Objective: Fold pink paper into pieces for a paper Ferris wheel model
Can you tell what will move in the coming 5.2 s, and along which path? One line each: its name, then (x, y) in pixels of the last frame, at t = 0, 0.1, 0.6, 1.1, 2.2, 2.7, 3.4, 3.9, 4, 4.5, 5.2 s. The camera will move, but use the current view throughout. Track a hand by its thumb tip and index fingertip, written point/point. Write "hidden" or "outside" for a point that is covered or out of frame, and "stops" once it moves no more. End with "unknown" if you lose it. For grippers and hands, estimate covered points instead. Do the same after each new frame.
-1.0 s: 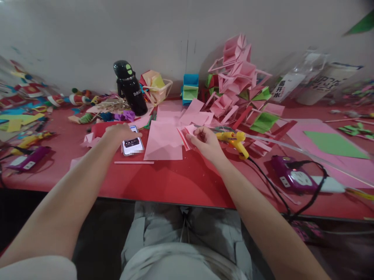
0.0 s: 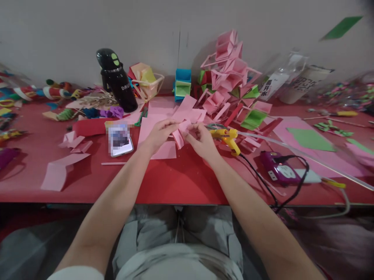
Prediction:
left hand: (180, 126)/(182, 125) (180, 129)/(181, 125) (180, 138)/(185, 123) (188, 140)/(186, 125) (175, 142)/(174, 135) (180, 141)/(173, 131) (175, 137)/(174, 128) (180, 130)/(179, 132) (181, 127)/(179, 131) (177, 125)/(174, 126) (180, 126)/(178, 126)
right hand: (184, 133)/(188, 130) (185, 134)/(187, 130) (184, 134)/(191, 129) (182, 139)/(189, 129) (189, 131)/(191, 127) (188, 130)/(193, 133) (186, 134)/(185, 131) (182, 136)/(184, 141) (181, 138)/(183, 141) (185, 133)/(184, 142) (190, 139)/(189, 139)

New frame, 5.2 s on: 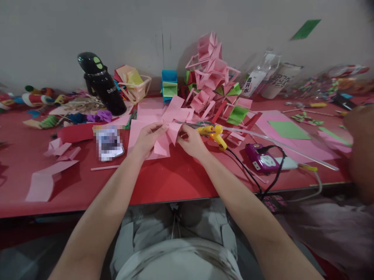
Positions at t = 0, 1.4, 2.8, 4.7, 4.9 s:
left hand: (168, 126)/(167, 125) (163, 125)/(161, 120) (162, 126)/(159, 119) (166, 126)/(162, 121) (159, 122)/(156, 118)
right hand: (179, 138)/(178, 138) (172, 135)/(177, 131) (174, 140)/(179, 128) (168, 135)/(178, 142) (169, 134)/(174, 138)

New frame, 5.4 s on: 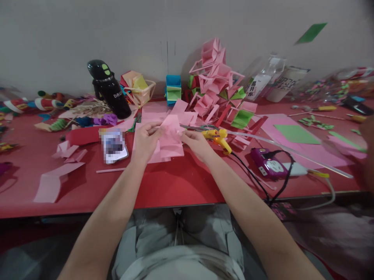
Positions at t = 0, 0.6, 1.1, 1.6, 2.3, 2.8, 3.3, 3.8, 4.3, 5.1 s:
folded pink paper piece: (171, 136) (171, 137) (173, 129) (173, 141) (168, 126) (171, 140) (173, 138) (172, 136) (171, 140) (173, 143)
left hand: (166, 127)/(163, 124) (167, 128)/(166, 125) (166, 129)/(164, 123) (174, 137)/(172, 130) (174, 134)/(164, 118) (155, 118)/(171, 129) (173, 138)/(172, 136) (171, 134)/(169, 134) (167, 134)/(170, 131) (174, 136)/(173, 134)

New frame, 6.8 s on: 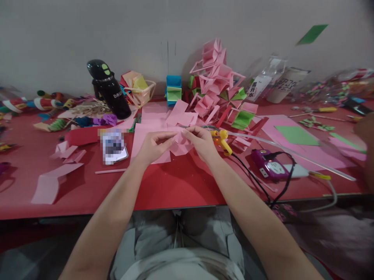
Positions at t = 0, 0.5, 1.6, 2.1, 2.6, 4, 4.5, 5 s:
folded pink paper piece: (180, 142) (178, 144) (176, 150) (177, 150) (177, 145) (177, 147) (175, 141) (176, 141)
left hand: (176, 140)/(180, 134) (175, 137)/(175, 133) (173, 142)/(175, 137) (177, 142)/(176, 136) (177, 139)/(176, 132) (183, 142)/(178, 145) (178, 136)/(176, 134) (179, 138)/(176, 137)
right hand: (182, 131)/(184, 134) (181, 133)/(182, 125) (176, 142)/(176, 142) (177, 142)/(177, 141) (179, 135)/(180, 130) (181, 134)/(180, 135) (179, 133)/(184, 142) (181, 132)/(185, 143)

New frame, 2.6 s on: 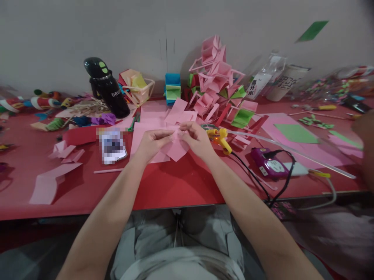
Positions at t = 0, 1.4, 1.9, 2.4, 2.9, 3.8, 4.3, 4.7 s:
left hand: (176, 138)/(175, 131) (182, 141)/(177, 144) (177, 135)/(175, 133) (178, 137)/(175, 136) (178, 136)/(172, 141) (176, 137)/(158, 144) (179, 141)/(163, 148) (178, 138)/(171, 146)
right hand: (179, 133)/(179, 128) (180, 133)/(179, 134) (178, 132)/(183, 141) (180, 131)/(184, 141) (176, 133)/(181, 141) (178, 132)/(184, 140) (177, 133)/(185, 142) (178, 134)/(186, 143)

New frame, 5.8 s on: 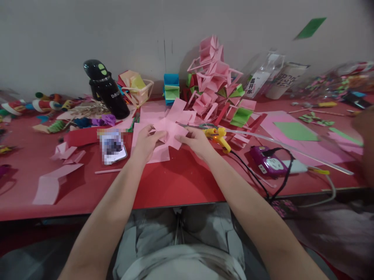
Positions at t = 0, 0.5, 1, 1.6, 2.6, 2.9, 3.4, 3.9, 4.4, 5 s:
folded pink paper piece: (169, 133) (172, 137) (174, 137) (174, 138) (173, 136) (174, 134) (176, 129) (168, 131) (172, 132) (172, 133)
left hand: (168, 131)/(160, 129) (174, 140)/(169, 126) (175, 143)/(172, 136) (173, 142)/(167, 134) (171, 139)/(164, 131) (175, 139)/(172, 138) (170, 131)/(170, 131) (164, 132)/(159, 131) (172, 136)/(170, 130) (170, 136)/(170, 134)
right hand: (175, 137)/(177, 134) (178, 132)/(181, 129) (177, 134)/(181, 131) (180, 132)/(183, 135) (177, 136)/(182, 139) (180, 134)/(179, 132) (185, 136)/(185, 135) (177, 134)/(173, 134) (175, 140)/(169, 134) (179, 142)/(168, 138)

